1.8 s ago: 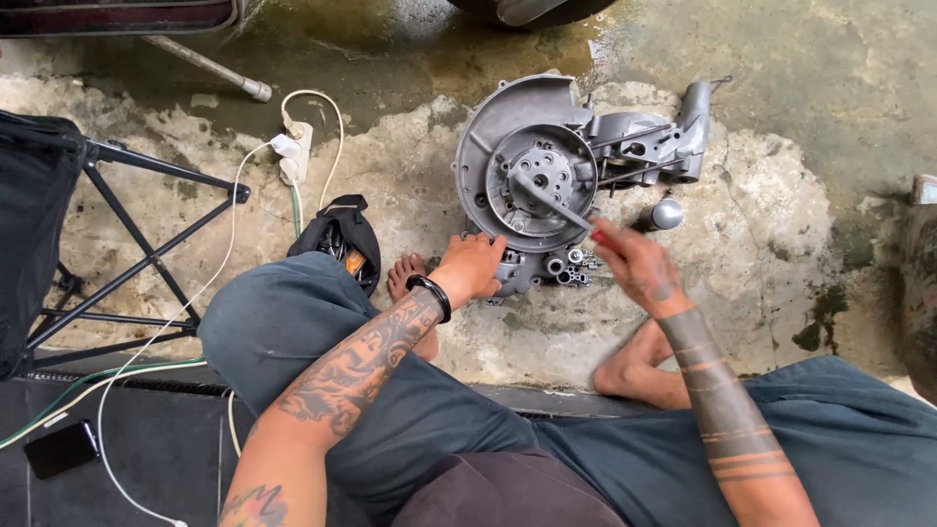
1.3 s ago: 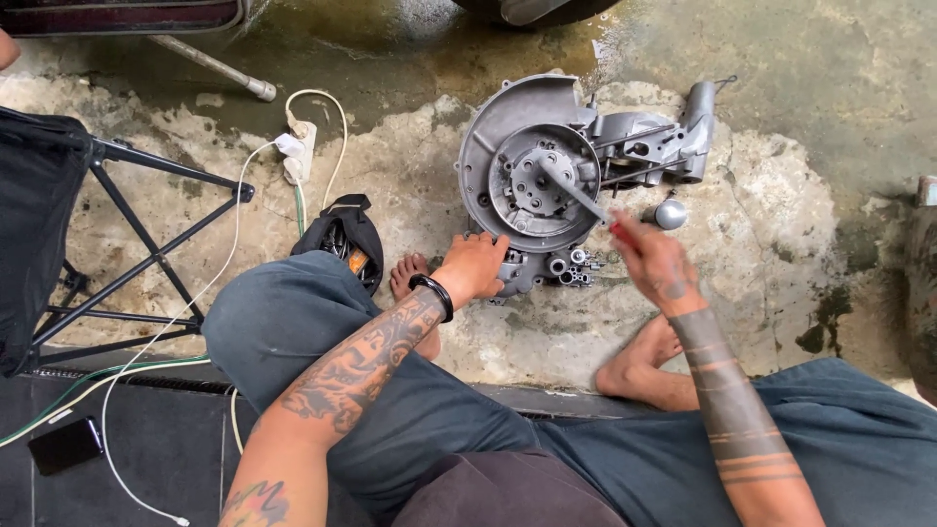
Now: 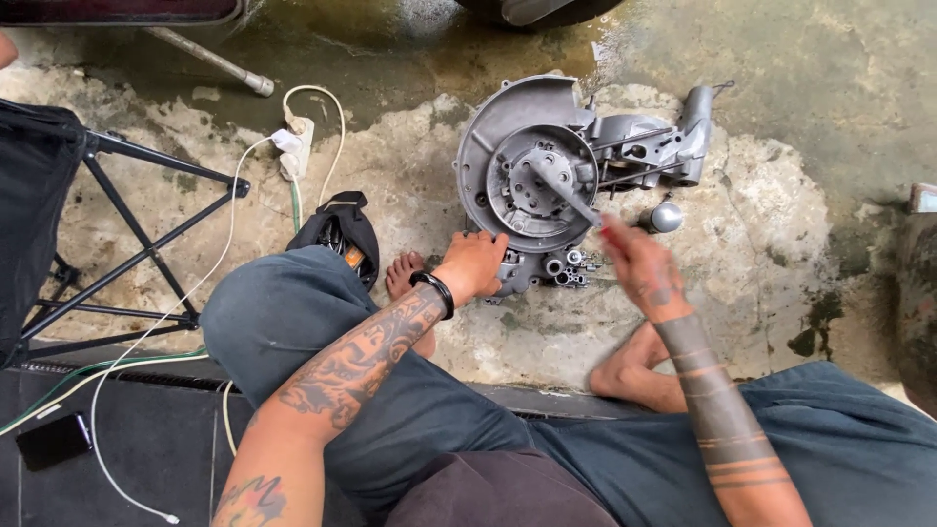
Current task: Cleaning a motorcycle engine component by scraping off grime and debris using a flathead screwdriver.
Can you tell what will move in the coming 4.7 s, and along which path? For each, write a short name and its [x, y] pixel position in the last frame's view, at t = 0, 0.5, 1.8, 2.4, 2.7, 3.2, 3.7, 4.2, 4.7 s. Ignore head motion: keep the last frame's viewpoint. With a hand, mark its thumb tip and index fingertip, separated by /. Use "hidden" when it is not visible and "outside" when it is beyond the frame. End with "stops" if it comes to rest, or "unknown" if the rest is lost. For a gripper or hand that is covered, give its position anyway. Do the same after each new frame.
red-handled metal wire brush: [575, 202] [577, 201] [585, 193] [578, 199] [563, 205] [548, 220] [553, 217] [587, 192] [576, 193]
right hand: [604, 254]/[600, 222] [600, 248]/[602, 219] [608, 240]/[611, 212] [598, 243]/[600, 215] [587, 248]/[585, 221] [578, 253]/[574, 228] [584, 251]/[582, 224] [609, 237]/[611, 212] [601, 238]/[601, 218]

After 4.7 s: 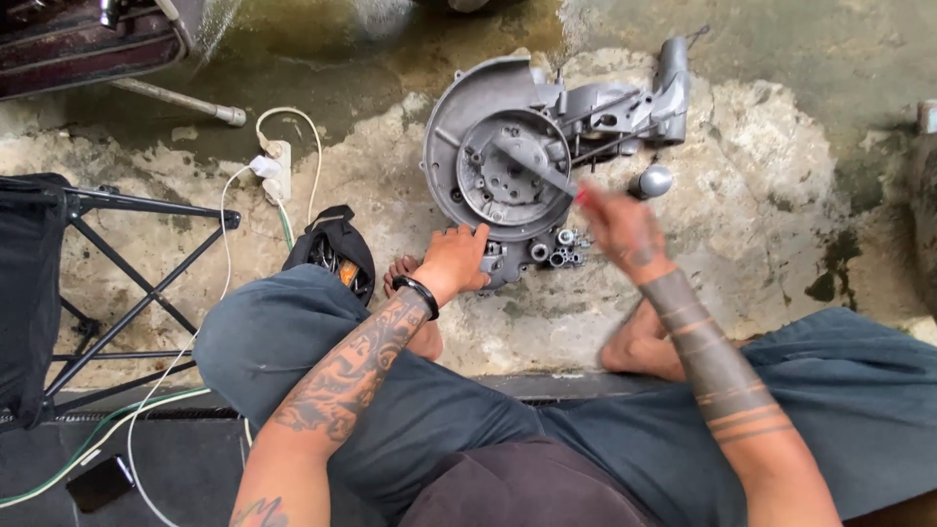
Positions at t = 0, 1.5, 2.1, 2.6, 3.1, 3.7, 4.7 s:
red-handled metal wire brush: [549, 174] [558, 172] [554, 178] [543, 186] [551, 197] [548, 194] [574, 164]
right hand: [580, 217]/[578, 195] [588, 215]/[587, 185] [585, 220]/[580, 191] [580, 225]/[575, 200] [584, 227]/[576, 201] [583, 227]/[575, 202] [599, 208]/[597, 180]

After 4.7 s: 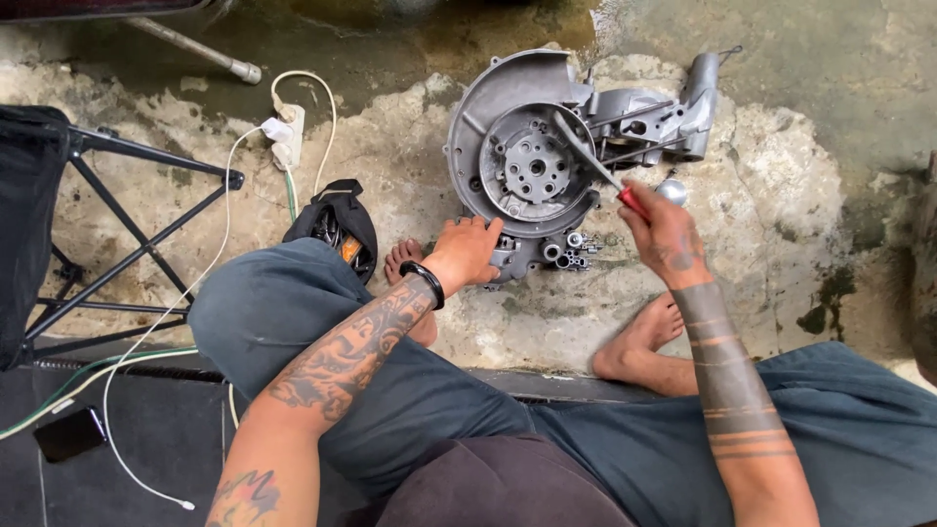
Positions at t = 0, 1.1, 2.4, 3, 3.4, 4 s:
red-handled metal wire brush: [597, 165] [566, 212] [579, 215] [575, 212] [574, 210] [578, 205]
left hand: [496, 273]/[494, 224] [501, 265]/[502, 223] [522, 259]/[500, 232] [518, 257]/[495, 226] [521, 243]/[499, 214] [524, 227]/[503, 193]
right hand: [617, 213]/[618, 184] [589, 250]/[589, 223] [598, 258]/[603, 234] [599, 254]/[603, 232] stops

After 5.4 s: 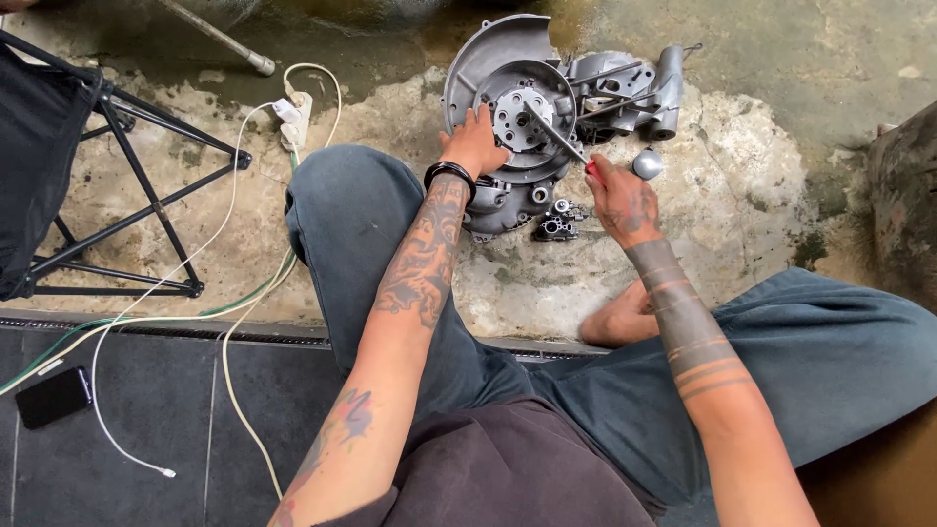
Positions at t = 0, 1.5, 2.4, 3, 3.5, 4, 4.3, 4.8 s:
left hand: [508, 154]/[481, 107] [506, 148]/[481, 100] [481, 147]/[480, 96] [483, 148]/[492, 139] [489, 150]/[493, 128] [481, 153]/[495, 135] [481, 155]/[499, 140] [483, 154]/[489, 114]
right hand: [587, 178]/[593, 159] [584, 180]/[588, 163] [592, 178]/[596, 166] [595, 174]/[600, 158] [579, 181]/[582, 175] [586, 176]/[591, 163] [589, 174]/[591, 165] [586, 172]/[587, 171]

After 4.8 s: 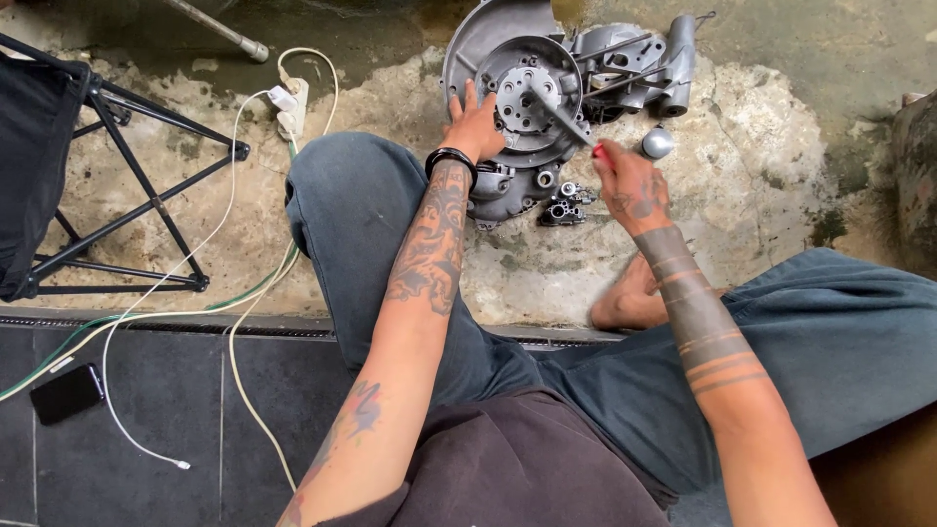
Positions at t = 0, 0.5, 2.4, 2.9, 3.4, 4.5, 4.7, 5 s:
red-handled metal wire brush: [571, 124] [569, 125] [565, 118] [570, 108] [580, 98] [561, 99] [568, 88] [567, 96]
left hand: [486, 138]/[492, 96] [487, 136]/[491, 118] [170, 274]/[180, 216] unknown
right hand: [595, 155]/[596, 153] [595, 161]/[597, 147] [597, 152]/[596, 142] [587, 151]/[590, 133] [602, 138]/[602, 122] [585, 124]/[585, 104] [590, 118]/[591, 99] [592, 120]/[593, 98]

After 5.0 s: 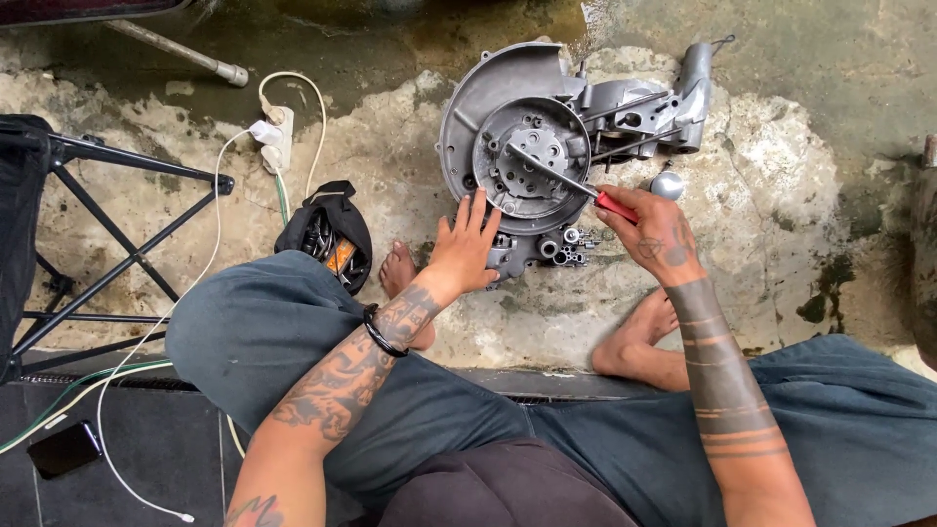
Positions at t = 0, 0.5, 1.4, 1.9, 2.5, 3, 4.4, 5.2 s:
red-handled metal wire brush: [571, 183] [580, 174] [590, 178] [600, 184] [595, 202] [595, 189] [608, 175] [581, 196]
right hand: [598, 212]/[599, 186] [605, 217]/[603, 195] [616, 214]/[615, 191] [626, 220]/[626, 197] [630, 224]/[628, 203] [627, 220]/[626, 197] [631, 211]/[634, 193] [613, 217]/[615, 198]

